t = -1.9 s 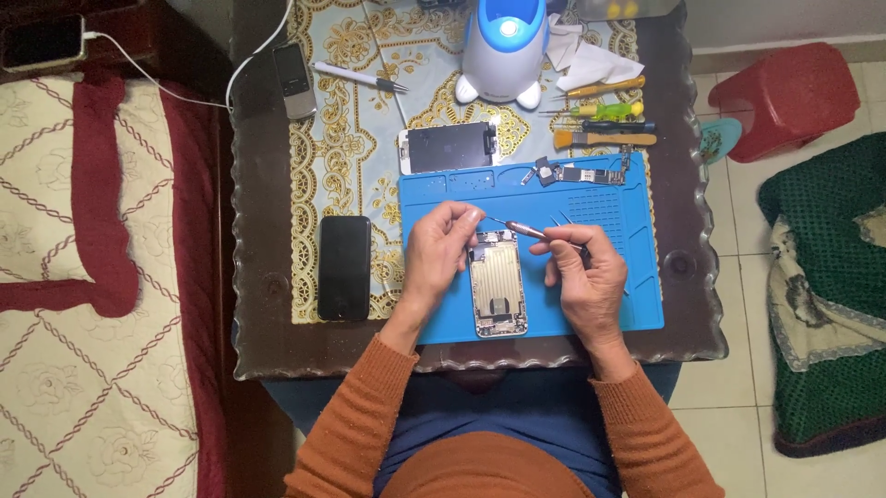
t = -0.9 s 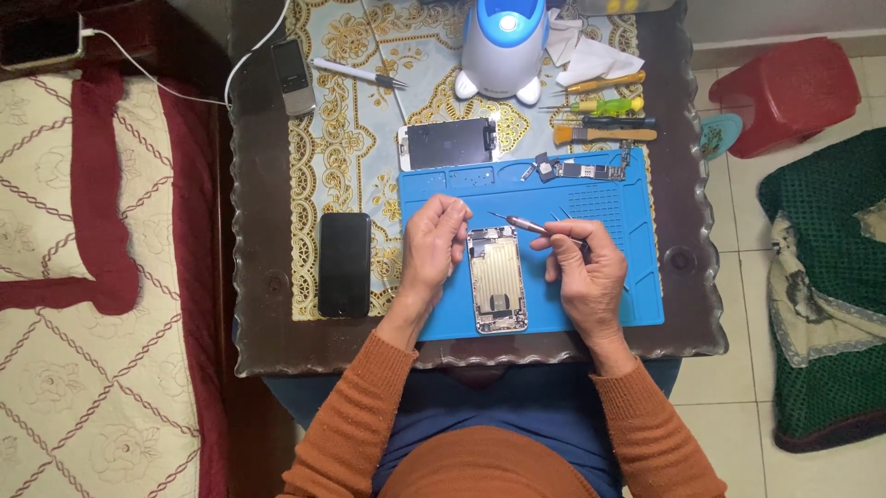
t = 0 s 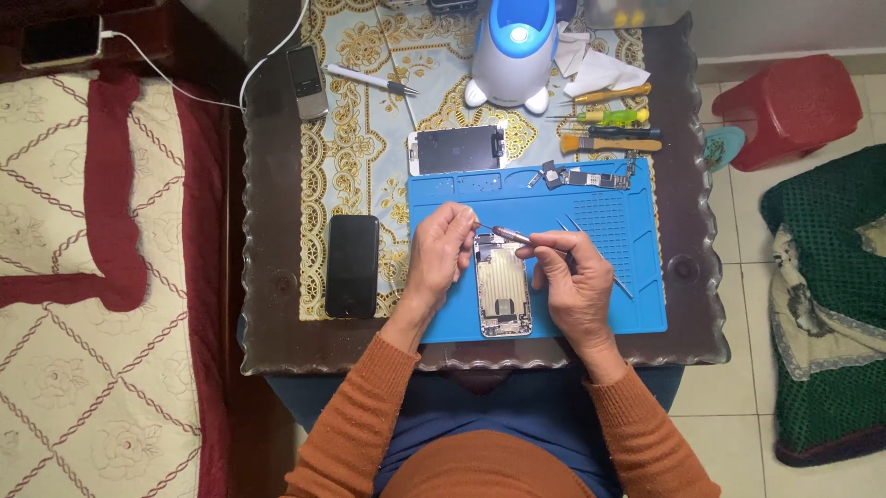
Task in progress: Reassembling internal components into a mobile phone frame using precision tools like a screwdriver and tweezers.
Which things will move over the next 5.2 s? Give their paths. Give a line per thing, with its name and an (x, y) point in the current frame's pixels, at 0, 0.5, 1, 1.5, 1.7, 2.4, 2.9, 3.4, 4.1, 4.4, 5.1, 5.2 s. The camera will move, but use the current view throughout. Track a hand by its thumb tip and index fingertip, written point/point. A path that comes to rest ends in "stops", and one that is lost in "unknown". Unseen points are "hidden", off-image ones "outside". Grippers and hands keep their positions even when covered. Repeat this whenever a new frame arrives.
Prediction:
silver precision screwdriver: (523, 239) (526, 239) (526, 239) (526, 238) (526, 238) (526, 239) (527, 240) (527, 241) (561, 241) (558, 253) (549, 254) (549, 254)
left hand: (467, 208)/(477, 226) (469, 210)/(478, 227) (469, 210)/(479, 229) (466, 210)/(482, 229) (465, 211)/(481, 229) (468, 215)/(480, 229) (471, 216)/(480, 231) (471, 217)/(481, 232) (470, 261)/(475, 265) (494, 317)/(489, 306) stops
right hand: (538, 244)/(531, 240) (541, 242)/(535, 238) (542, 242)/(534, 239) (543, 240)/(537, 237) (544, 240)/(538, 237) (543, 242)/(535, 240) (543, 244)/(535, 241) (542, 244)/(535, 243) (578, 242)/(571, 241) (572, 255)/(565, 255) (563, 256)/(556, 254) (562, 256)/(555, 255)

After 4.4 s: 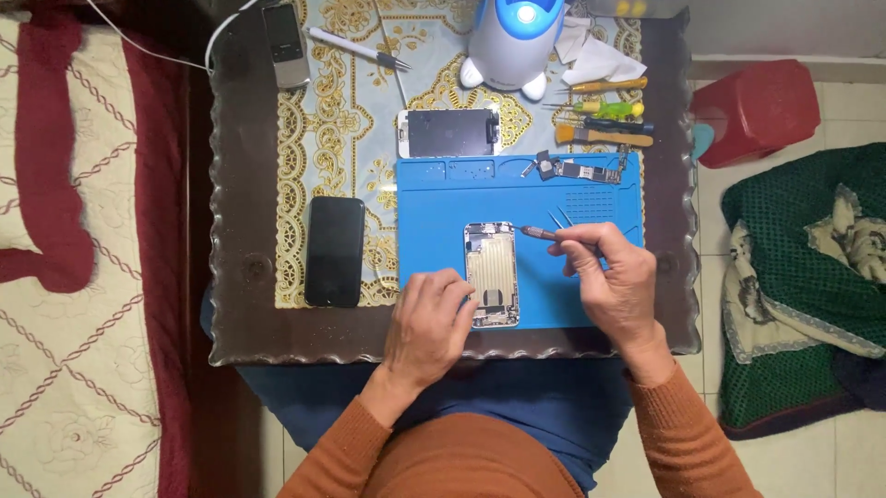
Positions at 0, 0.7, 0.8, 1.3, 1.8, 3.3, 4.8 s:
silver precision screwdriver: (548, 235) (538, 236) (538, 236) (537, 235) (535, 235) (516, 218) (517, 217)
right hand: (563, 238)/(556, 238) (552, 238)/(545, 237) (551, 239)/(544, 237) (552, 239)/(545, 238) (549, 238)/(542, 237) (516, 217)/(524, 216) (520, 220)/(526, 214)

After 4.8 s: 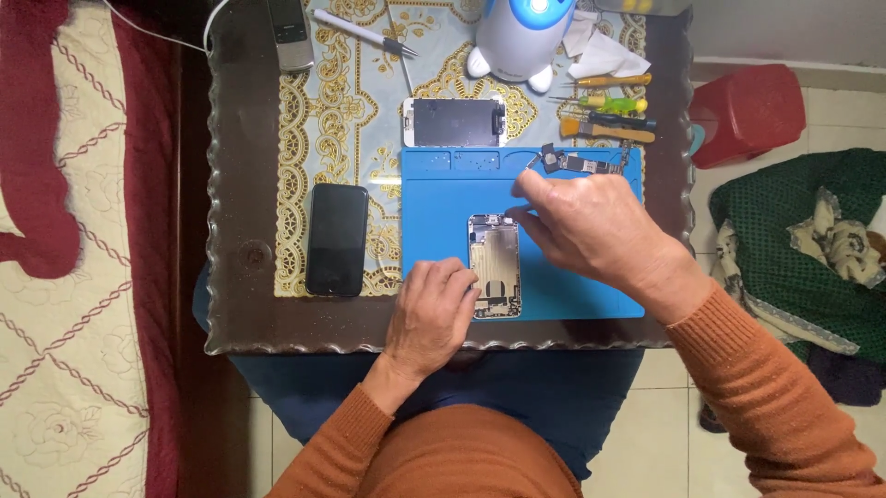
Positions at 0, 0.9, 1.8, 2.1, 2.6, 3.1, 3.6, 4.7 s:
right hand: (526, 212)/(533, 206) (529, 201)/(538, 207) (525, 201)/(543, 206) (528, 202)/(545, 209) (528, 201)/(544, 204) (524, 206)/(553, 213) (523, 204)/(550, 206) (525, 209)/(522, 200)

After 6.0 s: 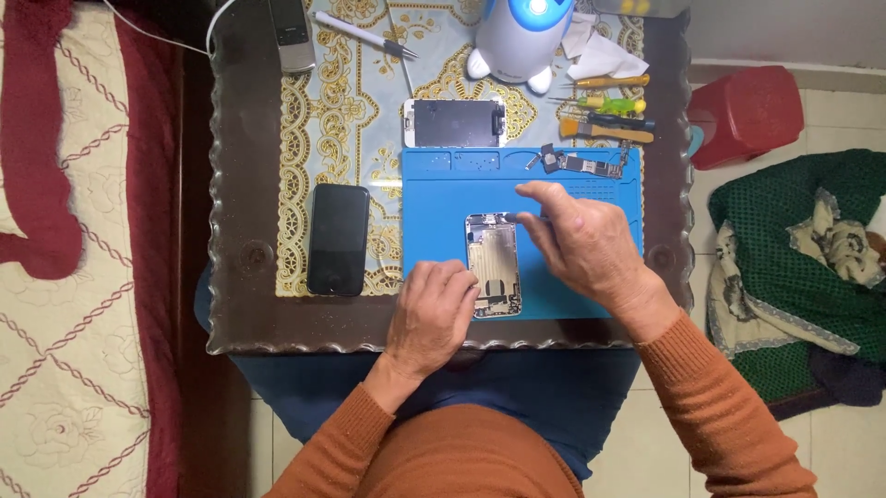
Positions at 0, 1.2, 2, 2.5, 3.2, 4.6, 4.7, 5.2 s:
silver precision screwdriver: (518, 216) (551, 224) (537, 215) (533, 217) (533, 217) (522, 218) (520, 217) (513, 216)
left hand: (479, 287)/(475, 281) (478, 284)/(475, 268) (506, 319)/(488, 270) stops
right hand: (531, 214)/(524, 188) (560, 233)/(558, 226) (534, 217)/(540, 214) (533, 216)/(539, 215) (531, 216)/(538, 215) (526, 215)/(530, 211) (519, 213)/(525, 204) (520, 208)/(516, 200)

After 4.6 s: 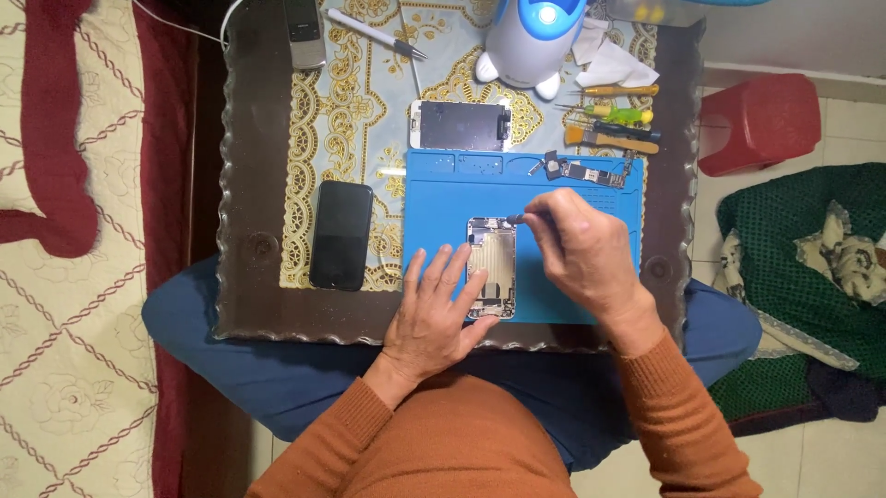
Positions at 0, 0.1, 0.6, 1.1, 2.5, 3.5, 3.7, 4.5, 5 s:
right hand: (524, 216)/(529, 212) (518, 214)/(524, 206) (518, 209)/(514, 200) (519, 214)/(507, 200) (531, 209)/(516, 193) stops

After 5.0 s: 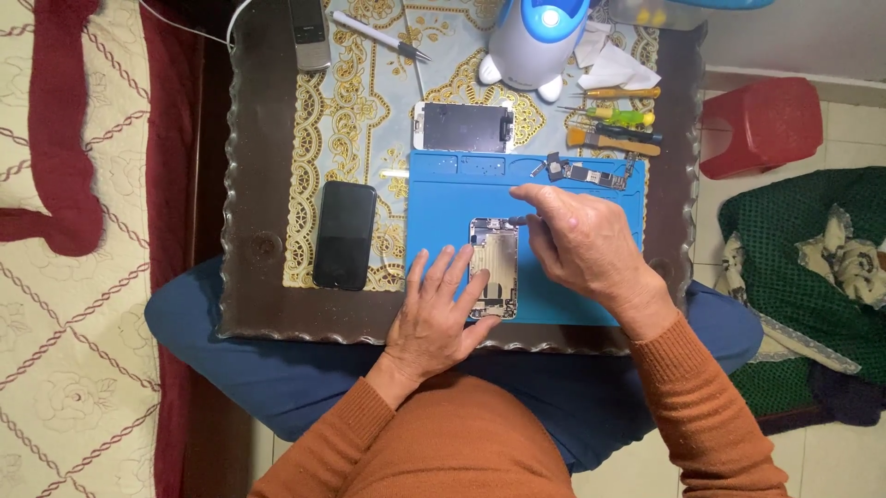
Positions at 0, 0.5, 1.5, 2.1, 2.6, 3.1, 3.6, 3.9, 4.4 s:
silver precision screwdriver: (521, 220) (523, 220) (550, 264) (558, 283) stops
thin metal tweezers: hidden hidden (578, 241) (575, 235) (534, 230) stops
right hand: (537, 215)/(517, 191) (537, 216)/(520, 192) (538, 287)/(544, 270) (577, 242)/(578, 233) (542, 236)/(532, 233) stops

